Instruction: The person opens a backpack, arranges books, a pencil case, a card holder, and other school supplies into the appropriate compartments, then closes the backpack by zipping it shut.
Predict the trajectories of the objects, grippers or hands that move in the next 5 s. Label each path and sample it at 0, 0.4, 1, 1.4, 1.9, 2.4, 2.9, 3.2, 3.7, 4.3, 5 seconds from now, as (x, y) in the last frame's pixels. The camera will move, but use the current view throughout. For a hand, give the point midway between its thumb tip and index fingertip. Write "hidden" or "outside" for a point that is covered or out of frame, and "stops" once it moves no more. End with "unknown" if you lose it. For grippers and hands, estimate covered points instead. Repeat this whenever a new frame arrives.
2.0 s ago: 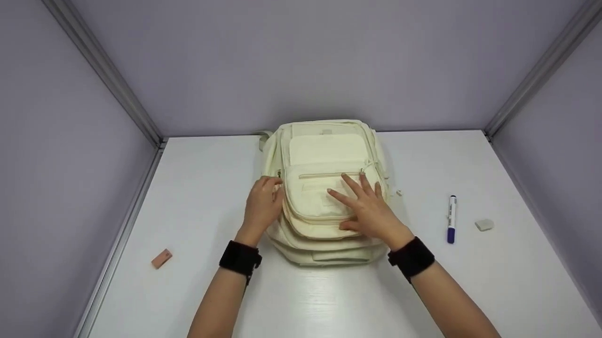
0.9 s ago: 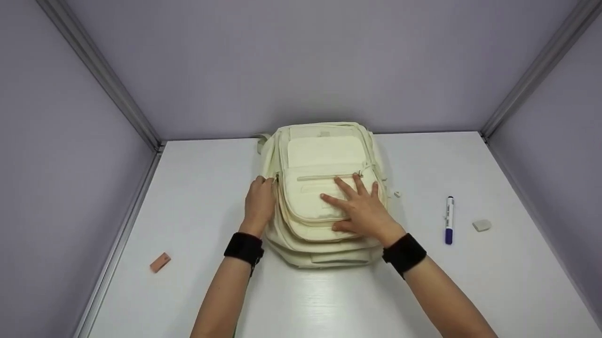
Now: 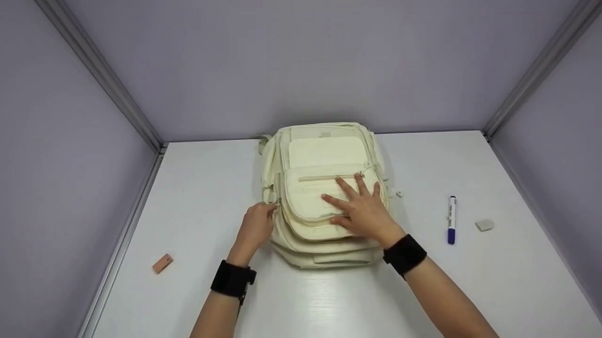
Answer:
left hand: (278, 208) (282, 231) (298, 253) (314, 255) (313, 238) (317, 241) (313, 233) stops

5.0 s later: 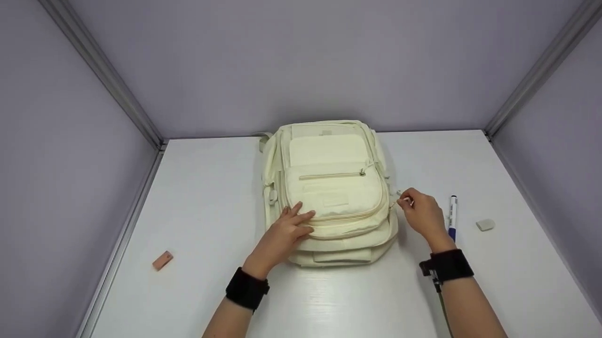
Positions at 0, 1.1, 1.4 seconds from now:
left hand: (312, 232) (329, 212) (329, 213)
right hand: (398, 199) (398, 184) (395, 173)

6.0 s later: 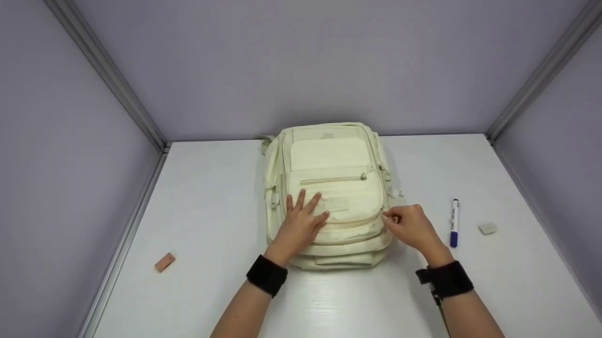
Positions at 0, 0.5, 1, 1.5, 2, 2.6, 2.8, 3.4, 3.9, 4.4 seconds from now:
left hand: (328, 216) (328, 216) (329, 217) (331, 221) (337, 224) (333, 222) (330, 221) (305, 222) (289, 213) (284, 196)
right hand: (383, 215) (377, 224) (351, 232) (339, 234) (338, 232) (353, 220) stops

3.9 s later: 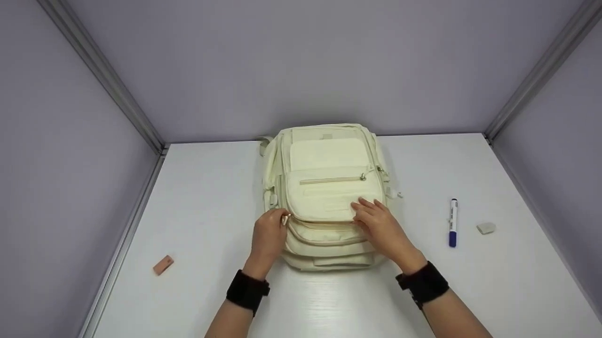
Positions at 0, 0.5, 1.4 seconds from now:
left hand: (288, 214) (283, 198) (281, 179)

